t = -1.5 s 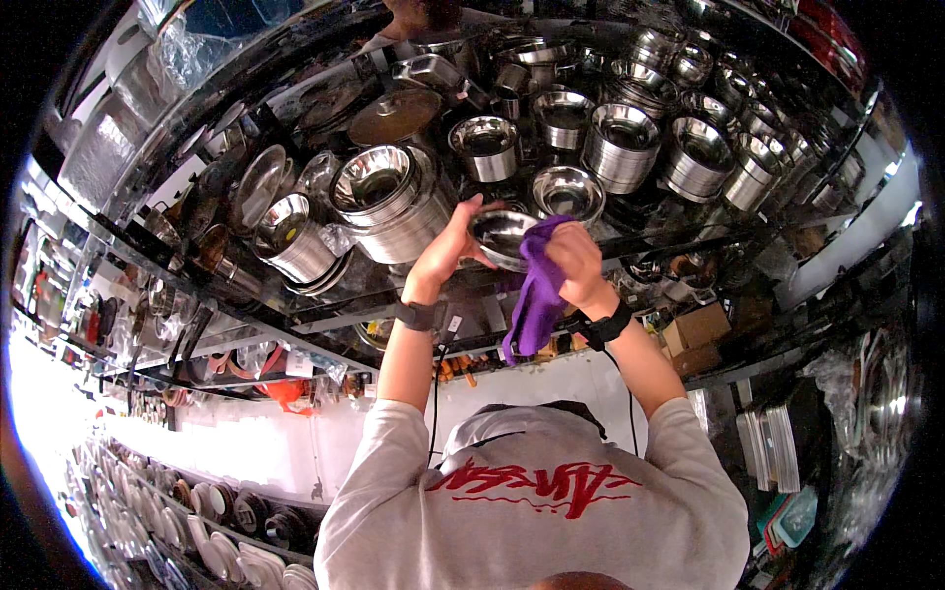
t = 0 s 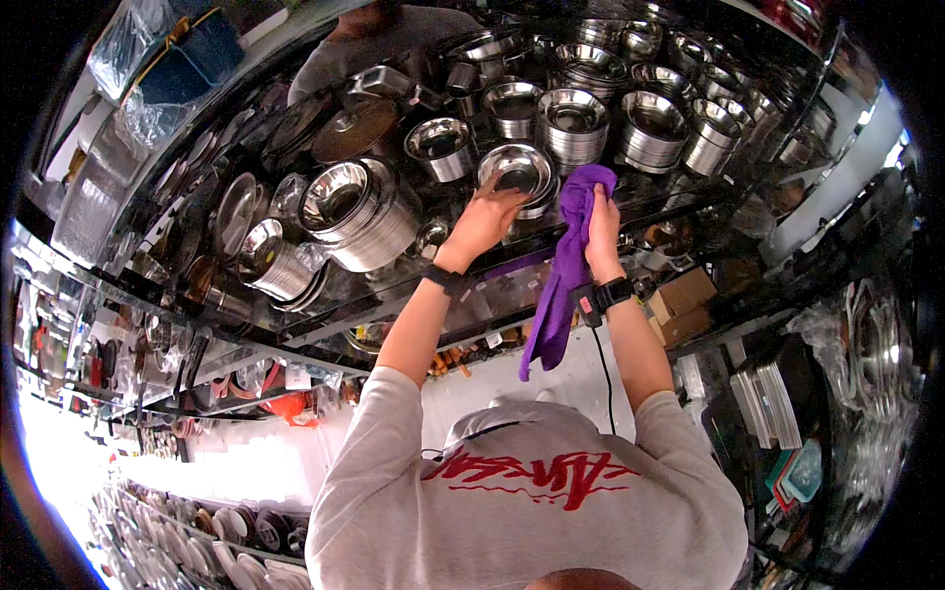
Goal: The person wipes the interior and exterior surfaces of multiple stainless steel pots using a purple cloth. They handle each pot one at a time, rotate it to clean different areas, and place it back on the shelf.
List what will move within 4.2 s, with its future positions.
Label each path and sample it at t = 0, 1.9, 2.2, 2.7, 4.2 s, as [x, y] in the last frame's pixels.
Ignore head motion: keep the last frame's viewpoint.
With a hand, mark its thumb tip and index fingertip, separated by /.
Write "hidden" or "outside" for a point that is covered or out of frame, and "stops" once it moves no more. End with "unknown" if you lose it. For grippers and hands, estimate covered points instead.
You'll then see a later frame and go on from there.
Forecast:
purple cloth: [569, 265] [498, 271] [466, 288] [473, 317] [476, 298]
small stainless steel bowl: [514, 174] [513, 193] stops
small stainless steel bowl: [439, 142] [470, 224] [466, 222] [447, 219] [453, 201]
left hand: [516, 210]/[528, 195] [451, 236]/[468, 225] [456, 261]/[464, 244] [453, 277]/[464, 253] [425, 213]/[427, 204]
right hand: [597, 186]/[582, 192] [486, 205]/[477, 180] [494, 197]/[469, 193] [481, 224]/[469, 225] [455, 256]/[449, 225]

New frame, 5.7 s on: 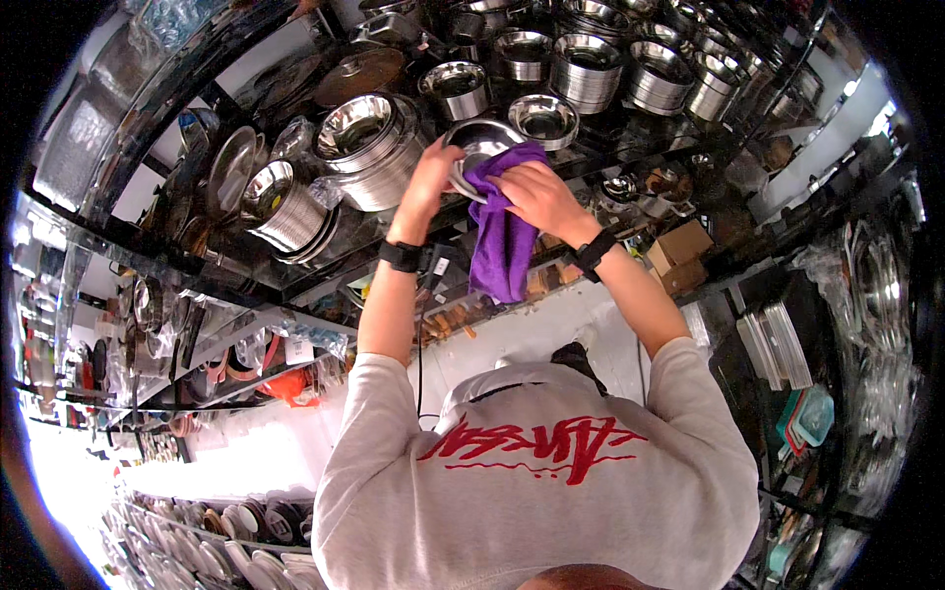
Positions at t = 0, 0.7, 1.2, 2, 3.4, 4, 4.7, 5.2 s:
purple cloth: [501, 224] [559, 209] [584, 192] [575, 205] [523, 212] [523, 221] [542, 178] [508, 213]
small stainless steel bowl: [486, 155] [537, 136] [551, 106] [546, 113] stops
small stainless steel bowl: [453, 81] [453, 81] [453, 81] [452, 76] [513, 134] [502, 132] [481, 146] [488, 134]
left hand: [459, 149]/[464, 139] [504, 155]/[504, 144] [538, 137]/[537, 129] [461, 77]/[460, 73] [519, 181]/[521, 160] [511, 184]/[508, 142] [454, 148]/[459, 144] [465, 137]/[469, 137]
right hand: [506, 199]/[500, 178] [594, 146]/[593, 135] [615, 145]/[606, 142] [609, 146]/[600, 147] [554, 120]/[512, 120] [536, 140]/[535, 133] [565, 124]/[559, 108] [492, 201]/[491, 160]

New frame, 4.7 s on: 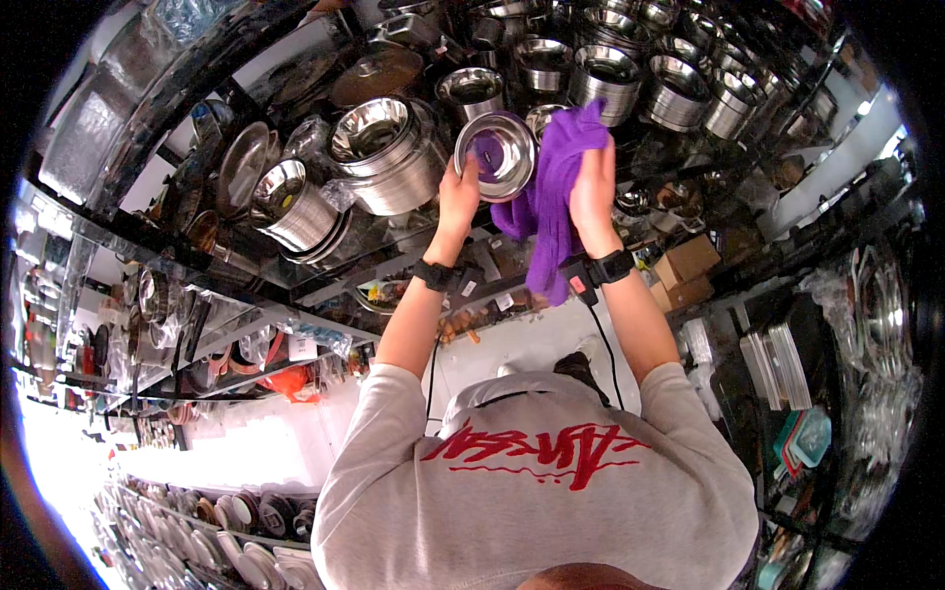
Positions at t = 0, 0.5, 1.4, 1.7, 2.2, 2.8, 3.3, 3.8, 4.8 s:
purple cloth: [557, 192] [521, 225] [530, 222] [523, 227] [547, 240] [595, 208] [594, 208] [592, 208] [515, 217]
small stainless steel bowl: [496, 155] [505, 144] [501, 164] [509, 153] [537, 170] [561, 125] stops
small stainless steel bowl: [470, 87] [470, 87] [470, 87] [470, 87] [470, 87] [470, 87] [470, 87] [470, 85] [508, 175]
left hand: [469, 156]/[474, 152] [482, 146]/[485, 146] [477, 161]/[484, 144] [495, 164]/[488, 129] [511, 151]/[519, 141] [553, 144]/[548, 137] [522, 123]/[519, 106] [481, 92]/[473, 91] [488, 169]/[500, 166]
right hand: [583, 139]/[577, 121] [506, 212]/[506, 170] [525, 204]/[513, 189] [526, 205]/[520, 183] [572, 180]/[573, 162] [611, 168]/[616, 158] [609, 172]/[613, 160] [609, 171]/[611, 160] [514, 194]/[514, 150]

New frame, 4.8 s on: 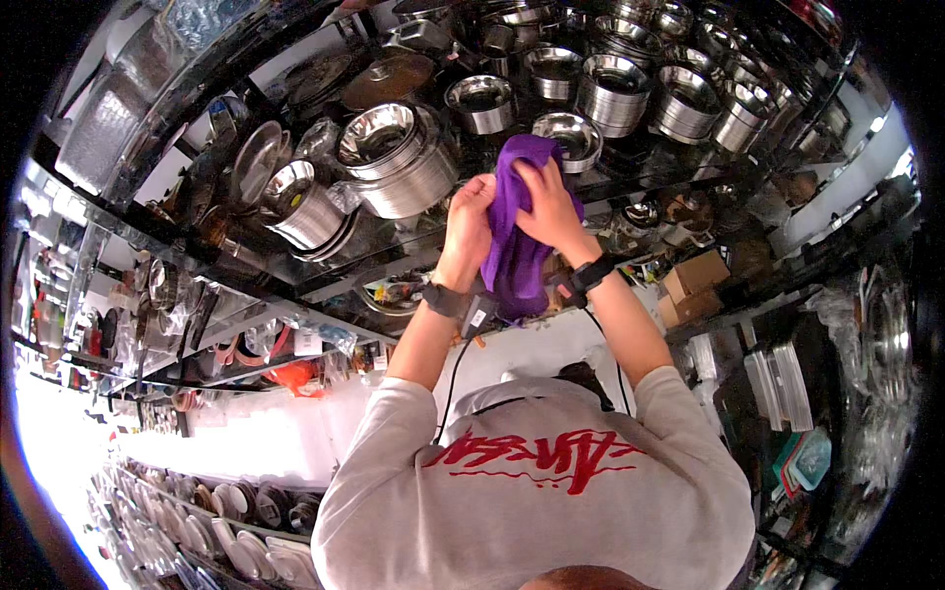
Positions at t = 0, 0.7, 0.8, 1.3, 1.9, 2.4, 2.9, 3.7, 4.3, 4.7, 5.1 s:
purple cloth: [517, 226] [532, 256] [539, 253] [539, 243] [516, 241] [508, 249] [520, 252] [516, 257] [528, 253] [533, 255] [514, 262]
small stainless steel bowl: [511, 184] [507, 180] [508, 177] [506, 177] [502, 167] [500, 171] [501, 179] [496, 183] [513, 173] [502, 191] [499, 194]
left hand: [491, 178]/[503, 174] [516, 231]/[524, 211] [518, 232]/[529, 212] [487, 184]/[495, 185] [486, 175]/[494, 175] [477, 176]/[487, 176] [476, 173]/[491, 176] [479, 187]/[490, 176] [492, 187]/[492, 161] [472, 194]/[483, 180] [465, 186]/[488, 183]
right hand: [517, 202]/[517, 159] [560, 174]/[533, 171] [551, 178]/[544, 170] [544, 185]/[547, 173] [509, 187]/[512, 170] [504, 228]/[511, 200] [525, 216]/[525, 203] [527, 220]/[520, 212] [529, 214]/[528, 208] [537, 221]/[535, 218] [527, 229]/[522, 218]

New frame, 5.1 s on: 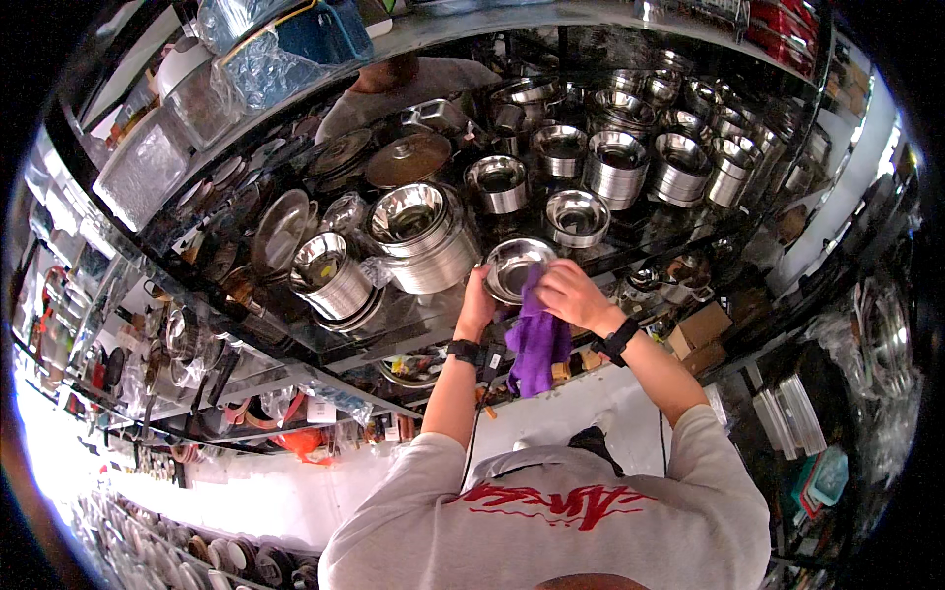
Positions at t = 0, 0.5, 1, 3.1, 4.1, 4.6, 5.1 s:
purple cloth: [536, 332] [597, 302] [607, 291] [545, 314] [537, 314] [534, 314] [556, 274]
small stainless steel bowl: [521, 270] [524, 251] [565, 209] [577, 216] stops
small stainless steel bowl: [495, 176] [495, 176] [495, 176] [528, 247] [520, 246] [521, 248] [511, 249]
left hand: [486, 262]/[508, 259] [493, 261]/[495, 255] [536, 210]/[541, 210] [508, 270]/[497, 251] [517, 271]/[498, 241] [517, 270]/[501, 242] [509, 266]/[493, 243]
right hand: [546, 302]/[542, 291] [620, 227]/[628, 227] [613, 231]/[623, 227] [531, 277]/[533, 262] [516, 273]/[524, 263] [541, 242]/[535, 252] [567, 231]/[557, 228]

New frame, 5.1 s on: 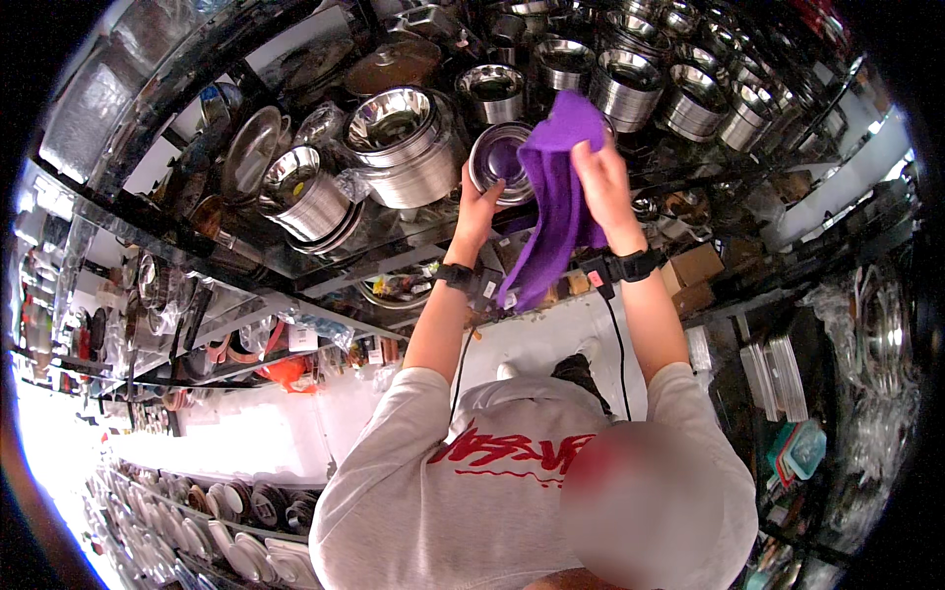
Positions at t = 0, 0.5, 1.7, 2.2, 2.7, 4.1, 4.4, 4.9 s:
purple cloth: [558, 192] [554, 203] [545, 215] [546, 223] [537, 232] [547, 202] [571, 195] [612, 212]
small stainless steel bowl: [505, 162] [510, 164] [508, 164] [513, 168] [519, 173] [538, 162] [571, 151] [577, 120]
left hand: [503, 180]/[486, 155] [503, 184]/[491, 156] [500, 183]/[489, 154] [484, 169]/[496, 163] [487, 180]/[494, 163] [531, 187]/[545, 181] [562, 193]/[569, 187] [574, 152]/[580, 144]
right hand: [575, 145]/[563, 141] [517, 181]/[513, 159] [518, 188]/[516, 160] [533, 214]/[528, 187] [536, 211]/[530, 201] [550, 171]/[550, 140] [599, 144]/[589, 137] [649, 147]/[650, 148]

